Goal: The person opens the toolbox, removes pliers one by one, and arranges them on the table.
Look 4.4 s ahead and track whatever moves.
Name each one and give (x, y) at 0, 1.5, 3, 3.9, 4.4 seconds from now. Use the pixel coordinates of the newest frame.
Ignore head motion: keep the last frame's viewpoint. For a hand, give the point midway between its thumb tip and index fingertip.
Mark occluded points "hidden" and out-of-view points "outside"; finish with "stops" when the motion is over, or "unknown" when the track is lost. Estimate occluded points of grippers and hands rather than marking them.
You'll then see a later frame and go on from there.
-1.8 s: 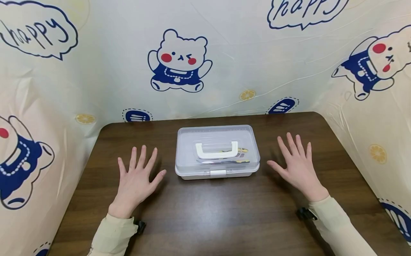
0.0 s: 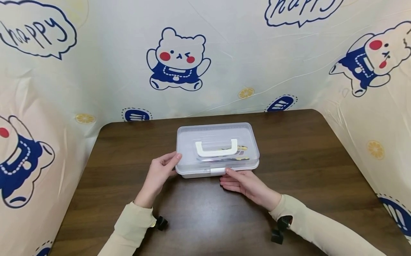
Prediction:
left hand: (173, 154) (173, 153) (173, 154) (174, 162) (174, 163)
right hand: (218, 173) (218, 174) (218, 182) (250, 172) (248, 158)

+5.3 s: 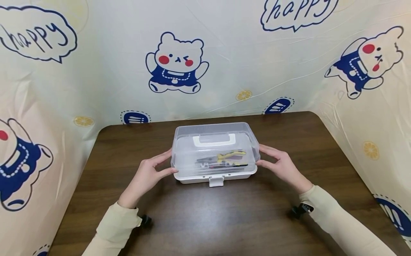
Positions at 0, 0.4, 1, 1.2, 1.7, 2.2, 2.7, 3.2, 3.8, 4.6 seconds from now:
left hand: (169, 161) (167, 154) (166, 139) (166, 133) (166, 129) (170, 130) (171, 133) (172, 136) (171, 137) (170, 160)
right hand: (251, 155) (252, 148) (254, 133) (255, 127) (249, 120) (244, 122) (241, 126) (238, 129) (238, 128) (249, 136)

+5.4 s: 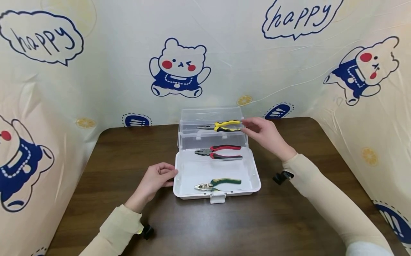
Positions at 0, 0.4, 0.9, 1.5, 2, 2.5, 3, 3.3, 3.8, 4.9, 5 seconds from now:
yellow needle-nose pliers: (220, 126) (220, 126) (221, 127) (222, 125) (221, 123) (229, 118) (249, 120) (262, 123) (281, 128) (311, 144) (312, 145)
right hand: (236, 127) (221, 125) (217, 128) (217, 127) (215, 124) (224, 121) (245, 123) (259, 125) (278, 131) (308, 146) (309, 147)

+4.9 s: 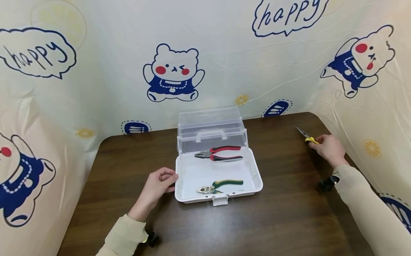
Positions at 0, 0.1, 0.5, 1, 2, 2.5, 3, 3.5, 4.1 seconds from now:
right hand: (308, 142) (310, 143) (311, 144) (311, 144) (302, 138) (282, 136) (262, 137) (243, 140) (222, 149)

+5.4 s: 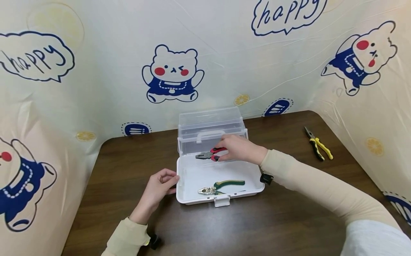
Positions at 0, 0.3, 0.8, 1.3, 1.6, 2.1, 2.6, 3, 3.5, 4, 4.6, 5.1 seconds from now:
red and black pliers: (217, 154) (219, 152) (220, 149) (236, 145) (253, 144) (285, 140) (295, 141) (294, 142) (294, 143) stops
right hand: (211, 156) (213, 154) (215, 151) (232, 146) (249, 145) (278, 141) (289, 142) (289, 144) (289, 143) (290, 145) (290, 144) (273, 145)

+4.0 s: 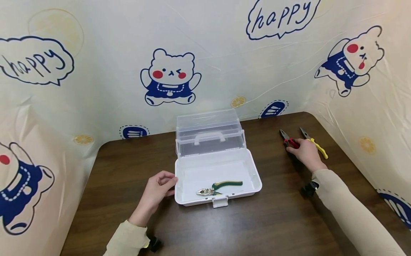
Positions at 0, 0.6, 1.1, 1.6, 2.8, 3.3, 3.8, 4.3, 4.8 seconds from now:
green-handled pliers: (216, 189) (216, 189) (216, 189) (216, 189) (216, 189) (216, 190) (216, 187) (220, 183) (228, 178)
right hand: (286, 145) (286, 144) (269, 146) (248, 157) (219, 188) (215, 189) (215, 187) (218, 185) (227, 180)

